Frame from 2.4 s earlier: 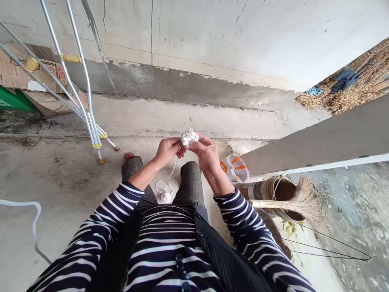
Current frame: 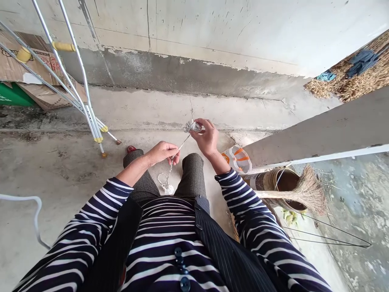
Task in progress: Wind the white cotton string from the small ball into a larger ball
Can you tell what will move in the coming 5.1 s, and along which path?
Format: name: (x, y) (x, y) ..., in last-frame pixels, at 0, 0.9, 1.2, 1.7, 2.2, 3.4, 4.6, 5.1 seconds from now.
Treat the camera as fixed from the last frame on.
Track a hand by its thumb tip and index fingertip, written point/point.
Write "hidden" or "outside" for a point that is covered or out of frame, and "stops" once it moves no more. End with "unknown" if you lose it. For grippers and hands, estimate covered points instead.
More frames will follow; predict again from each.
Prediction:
large white string ball: (193, 127) (179, 149) (190, 130) (212, 93) (234, 74) (193, 108) (177, 151) (205, 112)
left hand: (182, 152)/(178, 160) (180, 142)/(176, 148) (182, 145)/(176, 154) (179, 134)/(175, 143) (171, 141)/(168, 150) (183, 141)/(181, 148) (178, 142)/(175, 147) (177, 150)/(173, 158)
right hand: (191, 131)/(193, 123) (181, 155)/(180, 138) (186, 136)/(190, 126) (209, 101)/(216, 89) (228, 84)/(239, 65) (193, 112)/(195, 104) (179, 159)/(178, 140) (203, 119)/(205, 108)

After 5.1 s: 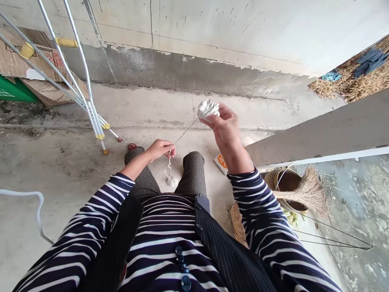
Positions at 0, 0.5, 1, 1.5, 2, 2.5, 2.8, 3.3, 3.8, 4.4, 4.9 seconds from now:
large white string ball: (208, 109) (288, 28) outside (181, 102) (204, 92) (184, 135) (175, 152) (193, 142) (198, 131) (230, 102) (372, 37)
left hand: (178, 148)/(174, 155) (175, 140)/(173, 144) (165, 139)/(164, 141) (183, 118)/(183, 125) (177, 143)/(176, 154) (170, 130)/(169, 143) (168, 131)/(166, 138) (181, 155)/(178, 161) (178, 160)/(178, 151) (172, 158)/(171, 164) (158, 160)/(157, 161)
right hand: (206, 116)/(208, 105) (273, 51)/(291, 21) (295, 16)/outside (178, 108)/(182, 97) (199, 95)/(206, 86) (184, 140)/(179, 131) (174, 159)/(174, 145) (191, 148)/(196, 137) (193, 140)/(199, 125) (224, 110)/(233, 95) (347, 64)/outside

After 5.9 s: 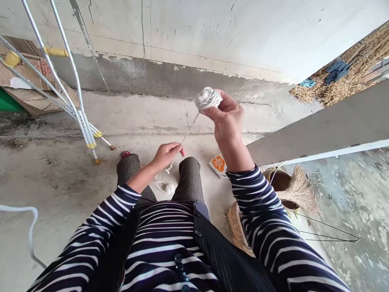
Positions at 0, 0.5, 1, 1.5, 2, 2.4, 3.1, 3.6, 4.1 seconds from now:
large white string ball: (208, 99) (230, 87) (179, 121) (190, 118) (207, 106) (181, 124) (182, 141) (173, 153) (172, 158)
left hand: (185, 144)/(185, 155) (169, 161)/(168, 168) (182, 130)/(183, 125) (177, 149)/(177, 157) (168, 163)/(168, 173) (177, 142)/(175, 131) (172, 154)/(169, 165) (171, 145)/(169, 152) (173, 155)/(171, 161)
right hand: (200, 109)/(205, 97) (217, 98)/(224, 86) (176, 127)/(181, 117) (188, 125)/(191, 116) (203, 112)/(208, 101) (179, 130)/(182, 119) (183, 146)/(180, 137) (171, 161)/(175, 150) (170, 165)/(171, 151)

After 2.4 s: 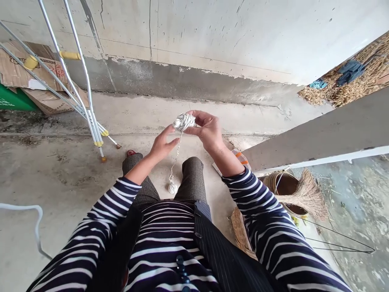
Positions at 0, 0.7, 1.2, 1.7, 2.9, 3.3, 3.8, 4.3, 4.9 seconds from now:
large white string ball: (184, 122) (185, 139) (176, 151) (175, 156) (255, 79) (294, 56) (194, 120) (208, 108) (218, 102)
left hand: (180, 140)/(178, 129) (175, 151)/(172, 162) (174, 143)/(172, 150) (176, 153)/(174, 159) (169, 156)/(168, 163) (162, 156)/(161, 161) (182, 138)/(182, 136) (180, 152)/(179, 161) (166, 164)/(166, 171)
right hand: (182, 127)/(185, 117) (187, 144)/(183, 135) (174, 158)/(178, 148) (173, 163)/(174, 148) (240, 87)/(252, 75) (276, 60)/(286, 52) (190, 127)/(192, 110) (202, 114)/(206, 100) (210, 110)/(215, 95)

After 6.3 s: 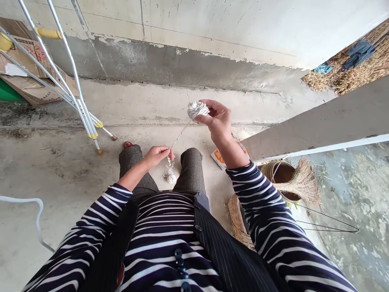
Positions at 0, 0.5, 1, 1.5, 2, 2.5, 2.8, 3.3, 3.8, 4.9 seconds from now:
large white string ball: (198, 110) (262, 61) (223, 89) (193, 110) (196, 114) (188, 130) (177, 152) (192, 127) (170, 151) (175, 145)
left hand: (174, 151)/(172, 159) (159, 152)/(158, 157) (148, 141)/(150, 143) (175, 131)/(175, 127) (194, 127)/(190, 136) (181, 146)/(176, 157) (173, 138)/(171, 145) (181, 150)/(177, 159) (167, 143)/(165, 150) (169, 137)/(166, 144)
right hand: (194, 116)/(197, 104) (249, 69)/(261, 56) unknown

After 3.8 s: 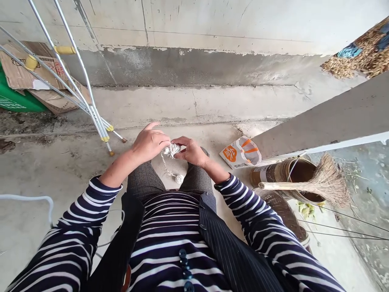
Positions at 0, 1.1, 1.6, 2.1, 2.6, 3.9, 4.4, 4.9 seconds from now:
large white string ball: (173, 150) (176, 144) (185, 108) (180, 146) (179, 129) (200, 88) (204, 84) (214, 74)
left hand: (169, 141)/(166, 149) (170, 136)/(169, 143) (176, 138)/(175, 149) (174, 138)/(173, 144) (175, 146)/(175, 147) (168, 134)/(170, 133) (183, 132)/(184, 141) (171, 146)/(172, 154)
right hand: (175, 157)/(170, 145) (178, 153)/(174, 142) (183, 114)/(186, 104) (186, 148)/(179, 141) (183, 134)/(176, 122) (199, 94)/(197, 82) (202, 90)/(202, 83) (212, 80)/(212, 75)

